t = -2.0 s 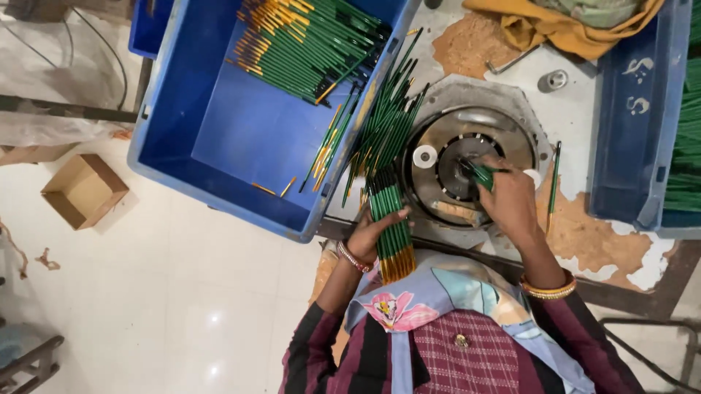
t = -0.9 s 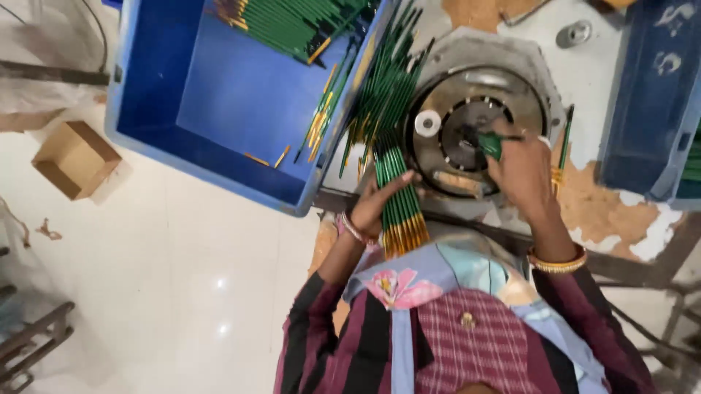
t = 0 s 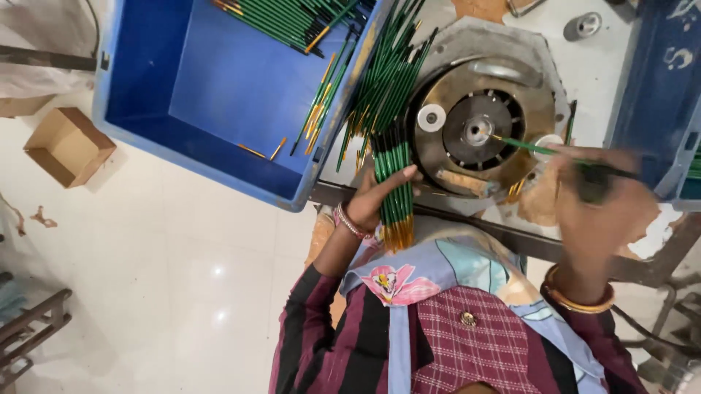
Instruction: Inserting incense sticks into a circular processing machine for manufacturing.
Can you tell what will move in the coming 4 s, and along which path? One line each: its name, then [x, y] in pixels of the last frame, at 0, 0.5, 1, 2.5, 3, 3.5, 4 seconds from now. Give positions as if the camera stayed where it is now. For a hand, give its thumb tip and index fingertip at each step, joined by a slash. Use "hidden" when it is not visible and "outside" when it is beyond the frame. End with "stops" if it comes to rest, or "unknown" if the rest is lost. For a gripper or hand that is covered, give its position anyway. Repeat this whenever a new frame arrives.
large bunch of green sticks with gold tips: [394, 188] [395, 186] [411, 187] [392, 180] [392, 185] [383, 181] [402, 187]
small bunch of green sticks with gold tips: [589, 181] [495, 133] [462, 188] [580, 169] [487, 134] [651, 134] outside
left hand: [411, 172]/[413, 163] [412, 178]/[411, 166] [432, 200]/[430, 178] [417, 175]/[415, 166] [409, 182]/[411, 169] [397, 176]/[394, 162] [423, 184]/[420, 167]
right hand: [540, 154]/[548, 149] [488, 146]/[493, 123] [482, 183]/[476, 160] [514, 155]/[524, 145] [487, 147]/[491, 122] [642, 146]/[671, 107] [676, 126]/outside

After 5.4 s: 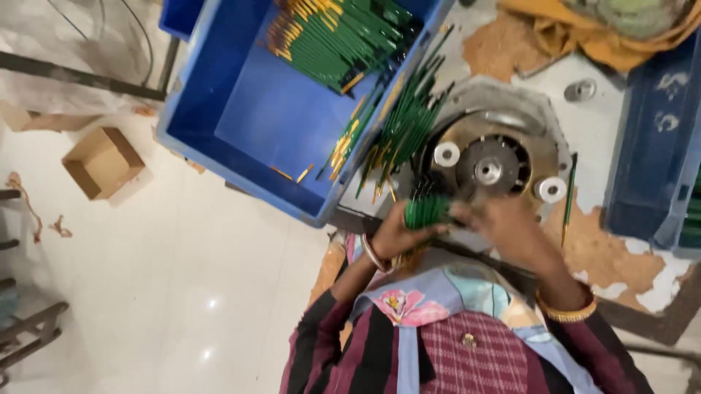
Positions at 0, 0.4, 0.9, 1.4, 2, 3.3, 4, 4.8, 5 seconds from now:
large bunch of green sticks with gold tips: [423, 213] [413, 212] [410, 218] [416, 217] [412, 214] [407, 215] [416, 219] [398, 215] [402, 219]
small bunch of green sticks with gold tips: [478, 204] [507, 173] [502, 173] [548, 212] [520, 178] [505, 178] [471, 209] [501, 179] [501, 180]
left hand: [439, 227]/[441, 209] [427, 204]/[430, 197] [427, 214]/[429, 201] [436, 223]/[436, 206] [428, 210]/[429, 201] [423, 208]/[425, 203] [434, 231]/[435, 211] [414, 207]/[415, 200] [417, 213]/[419, 201]
right hand: [475, 194]/[487, 202] [508, 175]/[515, 171] [500, 171]/[502, 162] [521, 200]/[518, 192] [532, 192]/[536, 181] [503, 187]/[508, 169] [475, 211]/[474, 201] [502, 190]/[504, 169] [498, 189]/[493, 166]

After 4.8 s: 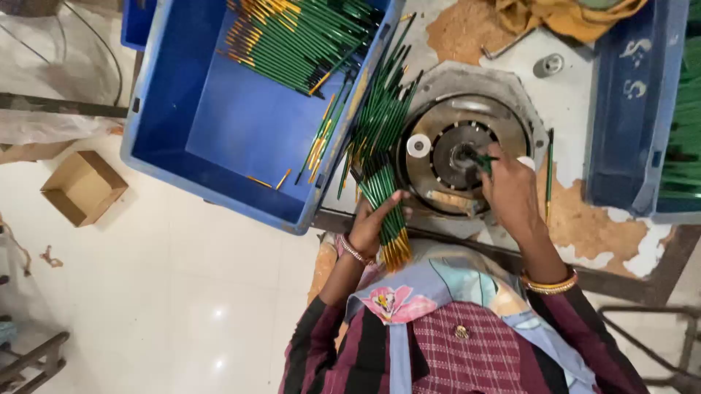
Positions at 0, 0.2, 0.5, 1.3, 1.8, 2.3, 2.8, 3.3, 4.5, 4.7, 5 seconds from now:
large bunch of green sticks with gold tips: [384, 210] [388, 213] [400, 210] [395, 210] [407, 204] [393, 215] [410, 207] [389, 212] [395, 211] [398, 212] [403, 209]
small bunch of green sticks with gold tips: [483, 163] [483, 163] [521, 158] [482, 158] [454, 198] [482, 162] [458, 205] [481, 159] [482, 165] [497, 164] [460, 207]
left hand: [399, 200]/[400, 193] [403, 206]/[404, 193] [420, 219]/[417, 203] [405, 201]/[408, 194] [425, 213]/[421, 199] [405, 202]/[408, 193] [424, 214]/[421, 198] [401, 202]/[403, 192] [411, 212]/[412, 201] [417, 220]/[415, 206] [418, 219]/[417, 203]
right hand: [485, 174]/[485, 153] [481, 173]/[473, 150] [498, 161]/[489, 157] [482, 169]/[478, 147] [456, 216]/[454, 201] [483, 168]/[481, 146] [451, 215]/[451, 198] [486, 167]/[488, 143] [480, 172]/[481, 151] [490, 175]/[492, 152] [447, 219]/[452, 203]

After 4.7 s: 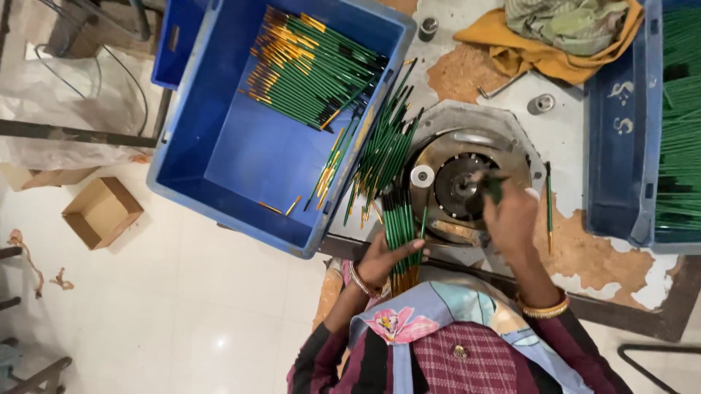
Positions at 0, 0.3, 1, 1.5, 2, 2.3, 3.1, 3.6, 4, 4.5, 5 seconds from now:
small bunch of green sticks with gold tips: [493, 190] [459, 232] [479, 194] [504, 225] [475, 187] [461, 214] [478, 198] [503, 202] [473, 189] [486, 211] [474, 193]
left hand: [418, 245]/[416, 231] [419, 243]/[418, 229] [413, 238]/[415, 230] [419, 237]/[419, 225] [407, 234]/[407, 225] [420, 244]/[418, 231] [413, 237]/[414, 225] [414, 231]/[414, 220] [408, 233]/[410, 224] [419, 242]/[417, 229] [405, 229]/[405, 218]
right hand: [486, 202]/[488, 180] [446, 243]/[451, 228] [476, 200]/[475, 177] [475, 234]/[468, 216] [474, 202]/[465, 181] [463, 218]/[469, 199] [475, 204]/[475, 185] [496, 207]/[496, 192] [471, 202]/[474, 179] stops

